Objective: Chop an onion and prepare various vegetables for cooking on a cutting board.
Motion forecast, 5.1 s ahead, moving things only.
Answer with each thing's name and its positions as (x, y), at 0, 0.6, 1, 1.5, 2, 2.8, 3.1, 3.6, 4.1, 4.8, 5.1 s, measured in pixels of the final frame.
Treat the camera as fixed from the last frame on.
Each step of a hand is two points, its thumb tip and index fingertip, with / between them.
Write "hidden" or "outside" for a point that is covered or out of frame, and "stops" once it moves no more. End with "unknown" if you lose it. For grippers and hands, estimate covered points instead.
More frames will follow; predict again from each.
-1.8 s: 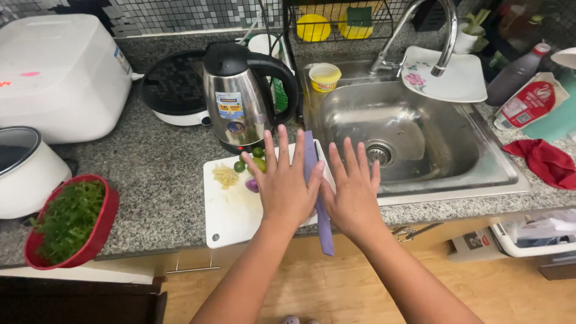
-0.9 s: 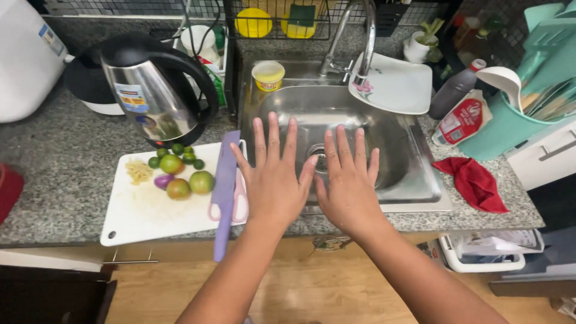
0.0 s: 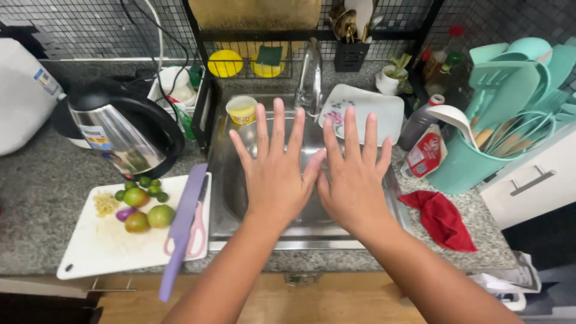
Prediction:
left hand: (322, 155)/(299, 110) (374, 116)/(347, 67) (402, 79)/(373, 14) (509, 5)/outside outside outside outside outside outside outside outside
right hand: (319, 170)/(329, 121) (369, 133)/(385, 79) (388, 103)/(412, 41) (475, 36)/outside outside outside outside outside outside outside outside

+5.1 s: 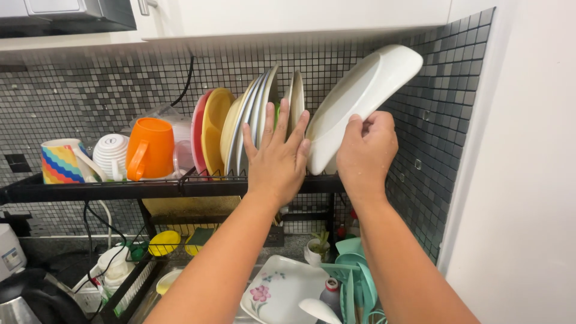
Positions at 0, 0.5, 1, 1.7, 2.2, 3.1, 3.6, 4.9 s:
square white plate with pink flower: (362, 106) (365, 104) (355, 118) (114, 299) outside outside outside outside
left hand: (306, 143)/(305, 113) (308, 150)/(307, 124) (270, 172)/(269, 143) outside outside outside outside outside
right hand: (356, 115)/(360, 120) (339, 130)/(349, 131) (285, 192)/(305, 192) outside outside outside outside outside

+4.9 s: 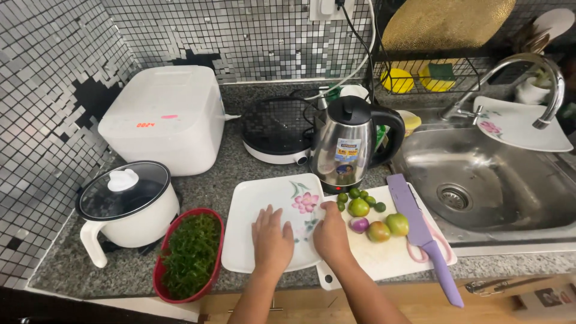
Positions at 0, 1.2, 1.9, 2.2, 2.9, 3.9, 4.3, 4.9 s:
square white plate with pink flower: (275, 221) (277, 221) (278, 223) (276, 217) (278, 212) (268, 206) (272, 208) (259, 199)
left hand: (288, 226)/(279, 210) (316, 231)/(318, 220) (256, 238)/(252, 231) (248, 238)/(245, 234) (244, 246)/(237, 238) (242, 253)/(236, 238) (242, 254)/(236, 239) (254, 249)/(248, 234)
right hand: (324, 222)/(324, 206) (329, 219)/(335, 208) (325, 220)/(327, 208) (323, 211)/(323, 199) (316, 230)/(308, 219) (305, 231)/(314, 208) (313, 229)/(313, 209) (308, 228)/(309, 210)

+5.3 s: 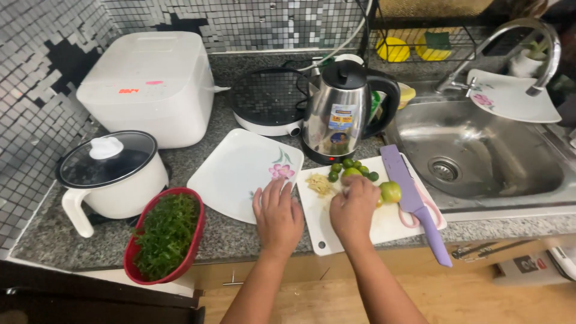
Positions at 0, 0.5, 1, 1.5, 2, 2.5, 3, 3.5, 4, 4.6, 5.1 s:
purple kitchen knife: (414, 203) (414, 203) (414, 203) (426, 203) (439, 207) (396, 218) (367, 208) (370, 215) (370, 215) (373, 216) (376, 221)
left hand: (296, 202)/(289, 185) (362, 197)/(354, 173) (379, 197)/(367, 174) (348, 199)/(341, 183) (333, 200)/(330, 186) (330, 195)/(328, 180) (332, 201)/(321, 178) (330, 204)/(318, 172) (324, 199)/(318, 172) stops
right hand: (343, 196)/(346, 181) (404, 206)/(409, 189) (410, 214)/(416, 199) (418, 217)/(430, 195) (427, 220)/(438, 200) (391, 242)/(393, 212) (370, 224)/(364, 195) (375, 231)/(369, 205) (377, 234)/(371, 207) (378, 235)/(373, 206) (376, 231)/(373, 211)

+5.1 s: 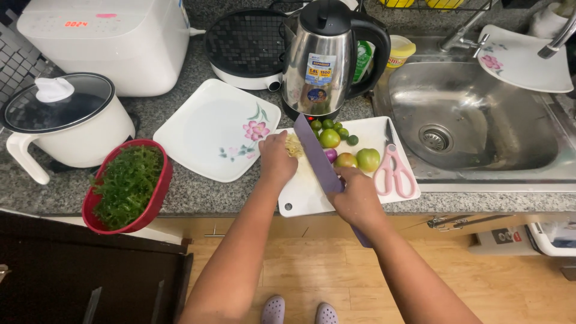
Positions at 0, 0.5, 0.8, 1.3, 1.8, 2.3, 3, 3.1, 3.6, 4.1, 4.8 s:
purple kitchen knife: (330, 180) (328, 184) (327, 188) (328, 191) (324, 192) (324, 193) (255, 163) (255, 165) (252, 162) (244, 164) (250, 165)
pile of sliced ginger strips: (293, 145) (293, 148) (293, 148) (294, 149) (296, 149) (290, 146) (222, 133) (220, 133) (212, 126) (211, 132) (211, 132)
left hand: (290, 158)/(284, 132) (287, 160)/(287, 134) (290, 159)/(291, 136) (292, 159)/(294, 142) (296, 153)/(297, 139) (294, 151)/(292, 141) (228, 141)/(221, 122) (222, 142)/(217, 124) (214, 135)/(213, 127) (215, 133)/(218, 122) (217, 136)/(218, 129)
right hand: (334, 191)/(335, 171) (332, 198)/(332, 176) (330, 202)/(328, 182) (331, 206)/(331, 183) (328, 207)/(325, 185) (326, 210)/(326, 185) (257, 183)/(259, 155) (257, 183)/(259, 156) (257, 180)/(257, 155) (247, 179)/(250, 157) (250, 178)/(250, 156)

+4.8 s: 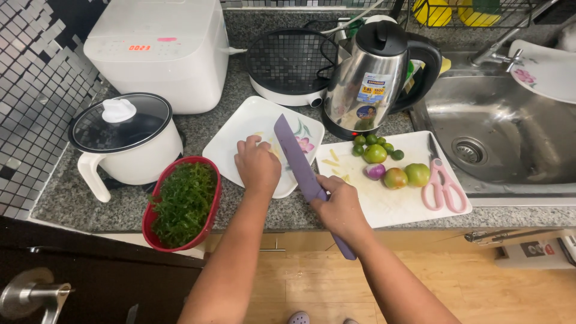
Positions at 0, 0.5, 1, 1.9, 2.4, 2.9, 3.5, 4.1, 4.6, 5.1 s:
purple kitchen knife: (311, 185) (351, 195) (381, 203) (388, 215) (383, 217) (373, 218) (308, 189) (300, 181) (352, 173) (421, 182)
small bunch of ginger strips: (335, 166) (335, 166) (335, 166) (333, 176) (335, 175) (329, 169) (267, 145) hidden hidden hidden
left hand: (268, 155)/(268, 147) (318, 172)/(315, 159) (330, 180)/(326, 156) (331, 184)/(328, 165) (334, 182)/(333, 166) (329, 175)/(327, 159) (270, 148)/(267, 139) (262, 158)/(264, 149) (307, 161)/(311, 144) (355, 169)/(352, 153)
right hand: (313, 200)/(311, 176) (354, 210)/(354, 187) (384, 215)/(382, 194) (393, 227)/(383, 207) (390, 231)/(380, 211) (382, 230)/(372, 207) (313, 203)/(304, 184) (306, 200)/(305, 174) (358, 196)/(358, 188) (421, 199)/(422, 185)

